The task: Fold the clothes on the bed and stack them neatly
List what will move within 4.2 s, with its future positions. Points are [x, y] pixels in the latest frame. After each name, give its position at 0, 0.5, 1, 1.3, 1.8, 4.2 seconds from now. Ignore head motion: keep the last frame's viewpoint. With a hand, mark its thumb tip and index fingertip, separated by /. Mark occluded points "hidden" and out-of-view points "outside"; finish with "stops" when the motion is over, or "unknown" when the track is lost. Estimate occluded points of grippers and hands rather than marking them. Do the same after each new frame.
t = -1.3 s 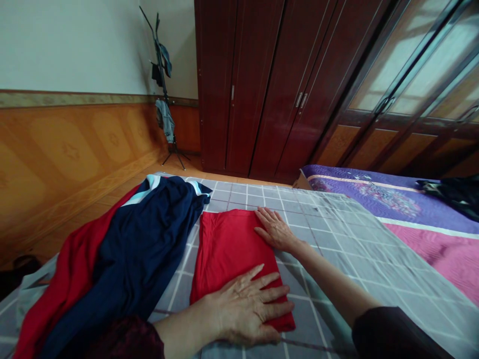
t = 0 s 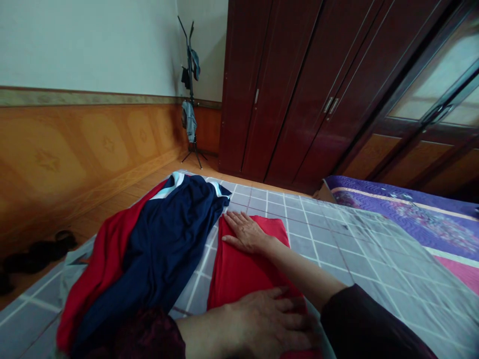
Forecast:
folded red shirt: [253, 271] [253, 271] [253, 271] [253, 271] [253, 271] [451, 335]
left hand: outside/[323, 344] outside/[318, 343] [297, 356]/[316, 344] outside/[319, 349] outside/[323, 354] unknown
right hand: [223, 242]/[224, 217] [214, 244]/[218, 219] [212, 267]/[215, 231] [215, 239]/[220, 214] [233, 224]/[237, 212] outside

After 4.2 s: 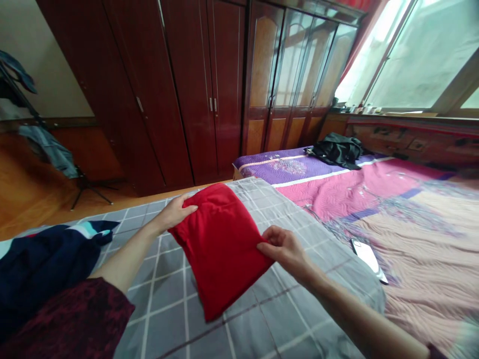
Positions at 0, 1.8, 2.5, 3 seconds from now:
folded red shirt: [222, 244] [215, 211] stops
navy jersey with light blue trim: [41, 267] outside outside [91, 303]
right hand: [256, 246]/[262, 244] [205, 257]/[201, 247] [147, 241]/[150, 239] [153, 245]/[158, 241]

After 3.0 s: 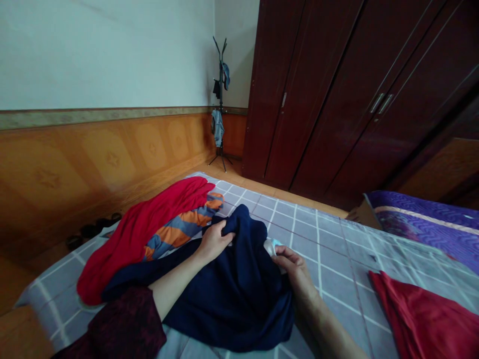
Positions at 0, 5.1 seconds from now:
navy jersey with light blue trim: [228, 284] [252, 280]
left hand: [233, 234]/[234, 226] [243, 113]/[261, 117]

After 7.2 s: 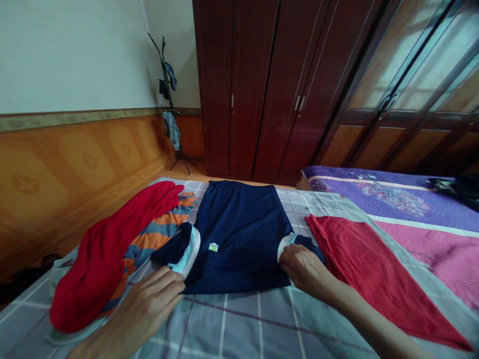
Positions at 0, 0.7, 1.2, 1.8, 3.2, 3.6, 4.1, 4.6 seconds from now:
navy jersey with light blue trim: [239, 239] [243, 252] [245, 261] [247, 247] [259, 220] [257, 223] [256, 224] [259, 228]
left hand: [179, 290]/[188, 294] [147, 279]/[166, 274] [135, 281]/[151, 276] [213, 198]/[213, 195] [218, 176]/[218, 177] [213, 187]/[213, 188] [211, 184]/[209, 183] [210, 188]/[211, 185]
right hand: [288, 263]/[284, 268] [335, 300]/[325, 305] unknown

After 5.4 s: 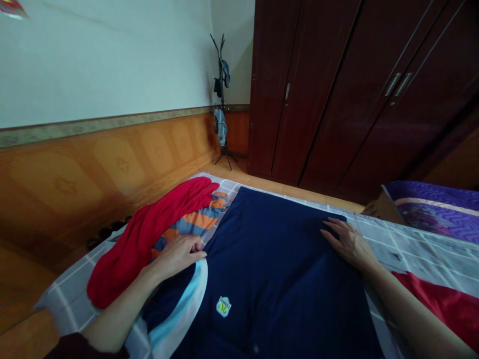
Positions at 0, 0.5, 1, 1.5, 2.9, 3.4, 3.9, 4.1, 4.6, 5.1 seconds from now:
navy jersey with light blue trim: [277, 284] [275, 278] [260, 286] stops
left hand: [204, 251]/[199, 253] [196, 253]/[203, 246] [207, 251]/[219, 241] outside outside outside outside outside outside/[327, 337] outside/[325, 331]
right hand: [323, 231]/[322, 223] [323, 233]/[322, 224] [325, 231]/[321, 223] outside/[398, 353] outside outside [355, 322]/[343, 305] [350, 295]/[339, 279] [322, 249]/[325, 235] [307, 222]/[315, 212]

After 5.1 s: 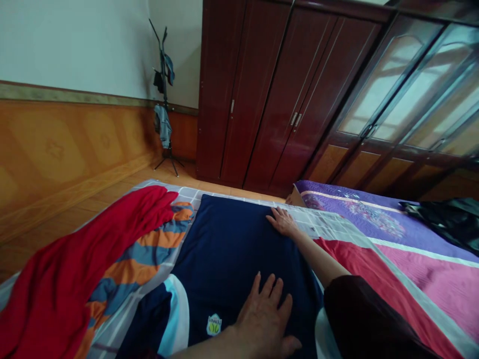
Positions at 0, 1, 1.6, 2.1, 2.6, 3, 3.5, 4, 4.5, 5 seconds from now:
navy jersey with light blue trim: [243, 279] [243, 279] [243, 279] [243, 279] [237, 293] [234, 291] [237, 293] [235, 292] [231, 289] [228, 286]
right hand: [265, 217]/[268, 207] [193, 208]/[196, 200] [209, 211]/[213, 197] outside outside outside outside/[381, 345] [325, 289]/[315, 278] [346, 327]/[333, 314] [317, 299]/[313, 297]

